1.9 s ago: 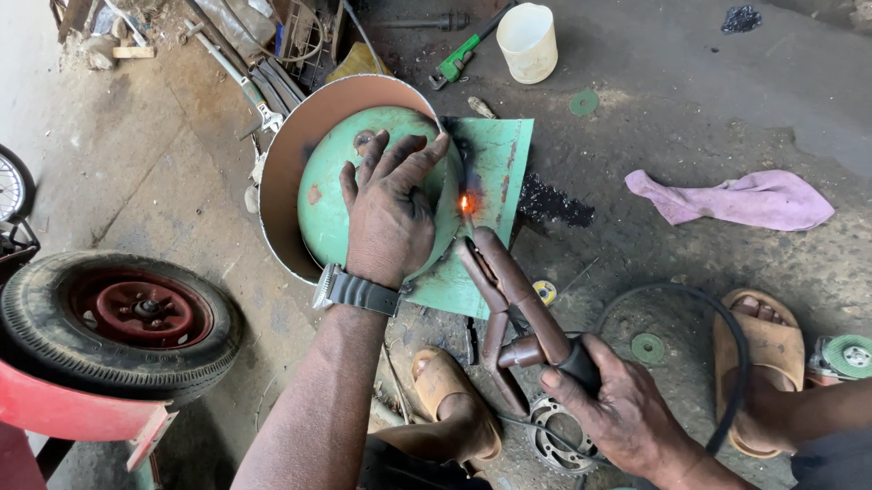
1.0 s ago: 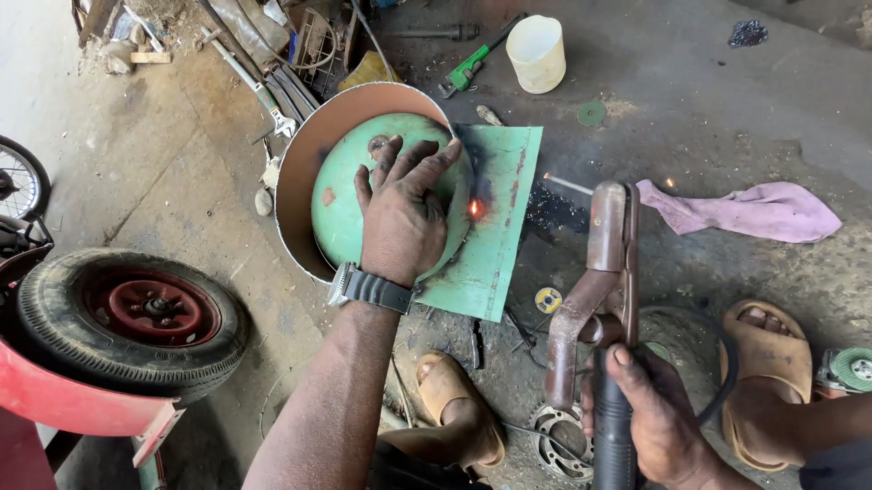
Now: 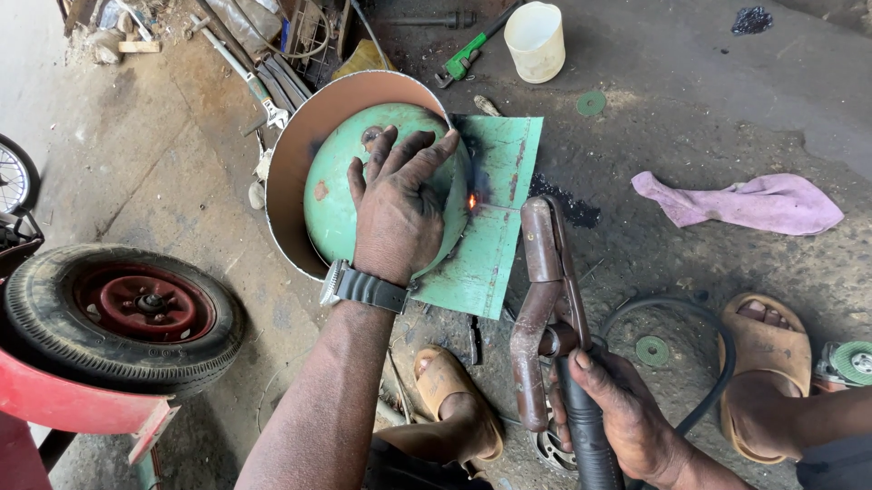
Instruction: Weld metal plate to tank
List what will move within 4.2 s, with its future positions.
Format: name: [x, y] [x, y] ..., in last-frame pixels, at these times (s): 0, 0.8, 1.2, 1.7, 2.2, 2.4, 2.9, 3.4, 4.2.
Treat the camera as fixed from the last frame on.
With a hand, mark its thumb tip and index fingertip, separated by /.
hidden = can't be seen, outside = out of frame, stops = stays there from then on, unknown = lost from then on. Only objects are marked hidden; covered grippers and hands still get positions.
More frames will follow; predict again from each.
left hand: [422, 206]/[454, 137] [432, 190]/[474, 124] [420, 196]/[453, 139] [423, 196]/[452, 135] [422, 203]/[452, 139] [419, 205]/[449, 133] [417, 205]/[393, 99] [428, 189]/[386, 101] [409, 181]/[383, 110]

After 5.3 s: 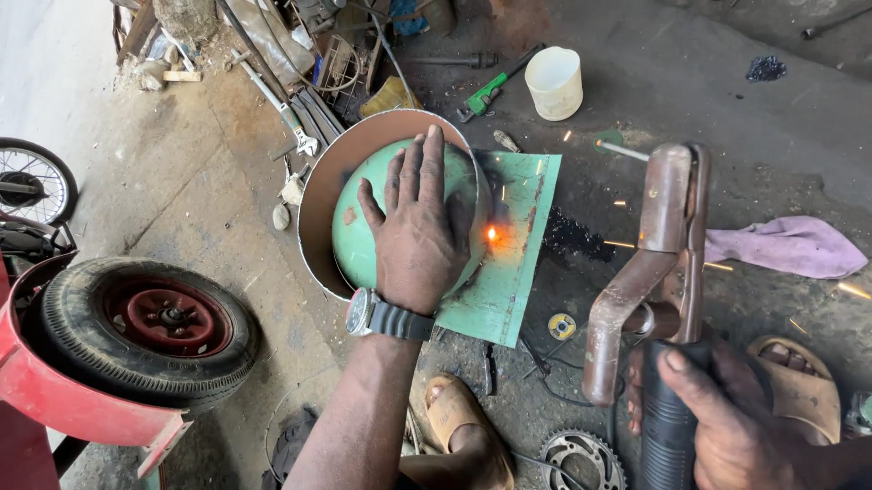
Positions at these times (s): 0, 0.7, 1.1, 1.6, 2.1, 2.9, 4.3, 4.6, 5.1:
brown welding electrode holder with rod: [657, 310] [710, 284] [705, 290] [646, 341] [608, 378] [602, 360] [608, 349] [591, 351] [577, 347]
left hand: [461, 198]/[433, 135] [433, 307]/[429, 295] [430, 302]/[426, 302] [454, 269]/[450, 266] [403, 302]/[401, 293] [433, 284]/[430, 281] stops
right hand: [672, 357]/[649, 341] [700, 343]/[686, 311] [697, 344]/[681, 322] [660, 398]/[650, 345] [626, 418]/[606, 402] [621, 398]/[598, 380] [630, 393]/[608, 355] [613, 383]/[589, 365] [597, 379]/[574, 398]

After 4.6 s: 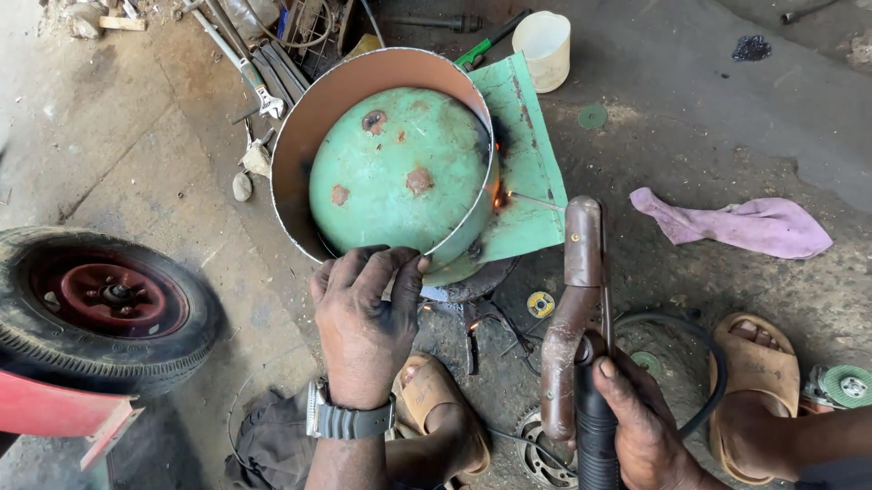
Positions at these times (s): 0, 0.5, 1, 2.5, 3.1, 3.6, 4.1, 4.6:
brown welding electrode holder with rod: [580, 331] [568, 327] [567, 328] [565, 325] [588, 321] [573, 324] [564, 323] [563, 324]
left hand: [421, 261]/[416, 263] [422, 259]/[416, 261] [419, 261]/[415, 260] [424, 262]/[418, 261] [426, 269]/[417, 259] [422, 266]/[416, 260] [422, 266]/[418, 263] [401, 275]/[401, 258]
right hand: [603, 364]/[577, 346] [589, 360]/[563, 379] [588, 355]/[549, 374] [586, 355]/[551, 337] [610, 354]/[584, 337] [595, 355]/[565, 345] [585, 353]/[559, 338] [586, 349]/[553, 365]

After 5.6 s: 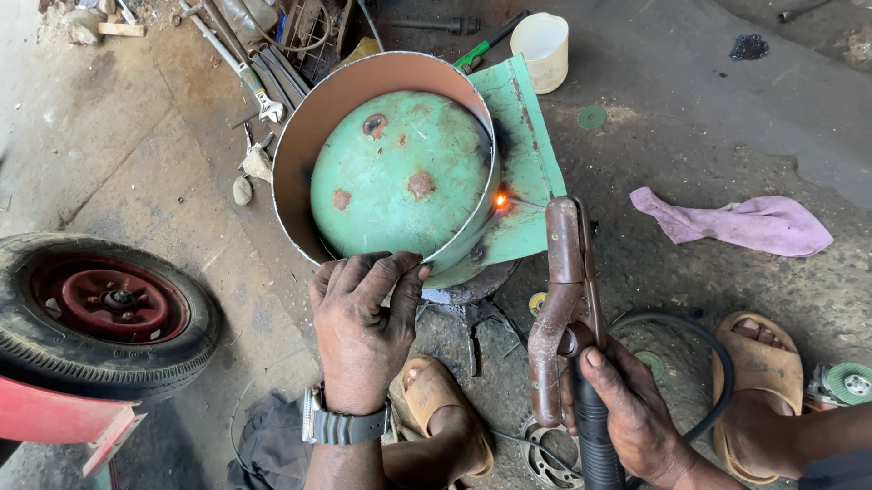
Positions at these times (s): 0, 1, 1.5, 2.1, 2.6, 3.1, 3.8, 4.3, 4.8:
green metal tank with attached plate: [398, 173] [399, 172] [399, 171] [399, 174] [396, 180] [374, 176] [389, 176] stops
brown welding electrode holder with rod: [567, 324] [562, 324] [559, 324] [592, 312] [595, 308] [603, 305] [636, 295] [575, 301] [559, 301]
left hand: [423, 269]/[417, 263] [424, 269]/[418, 264] [422, 269]/[418, 262] [380, 284]/[370, 273] [441, 270]/[417, 274] [424, 220]/[407, 231] [426, 263]/[414, 256] [397, 276]/[389, 274] [391, 275]/[384, 277]
right hand: [590, 355]/[564, 351] [586, 354]/[558, 344] [586, 351]/[562, 315] [612, 344]/[585, 338] [592, 368]/[593, 321] [611, 359]/[602, 323] [638, 354]/[631, 325] [570, 353]/[564, 337] [557, 350]/[549, 334]

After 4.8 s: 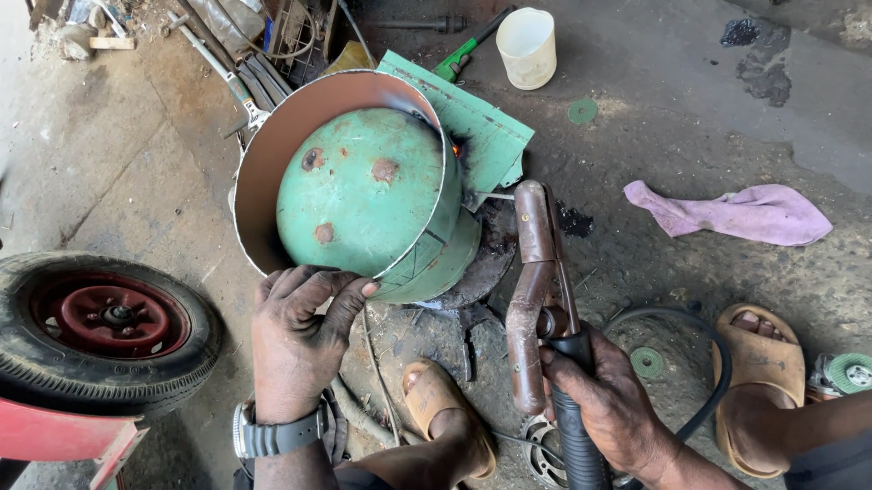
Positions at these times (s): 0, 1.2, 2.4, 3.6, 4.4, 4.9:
right hand: [544, 355]/[537, 338] [534, 353]/[536, 344] [532, 344]/[528, 358] [549, 362]/[541, 317] [534, 352]/[526, 336] [548, 344]/[536, 321]

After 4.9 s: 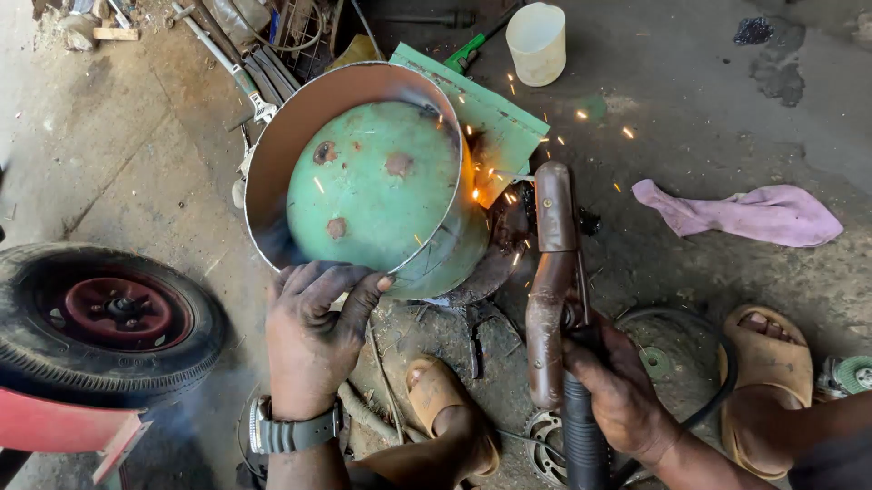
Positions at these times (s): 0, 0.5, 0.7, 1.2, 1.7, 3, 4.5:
green metal tank with attached plate: [372, 182] [372, 181] [373, 181] [372, 181] [372, 178] [351, 187] [298, 224]
brown welding electrode holder with rod: [557, 297] [546, 302] [545, 302] [545, 300] [608, 296] [668, 153] [517, 265]
left hand: [384, 280]/[380, 285] [386, 281]/[377, 283] [386, 283]/[376, 285] [366, 293]/[373, 284] [389, 271]/[376, 279] [391, 217]/[389, 231] [255, 273]/[240, 320]
right hand: [558, 342]/[546, 319] [550, 346]/[540, 330] [548, 347]/[540, 336] [556, 342]/[553, 380] [605, 337]/[577, 296] [655, 245]/[668, 206] [557, 302]/[545, 257]

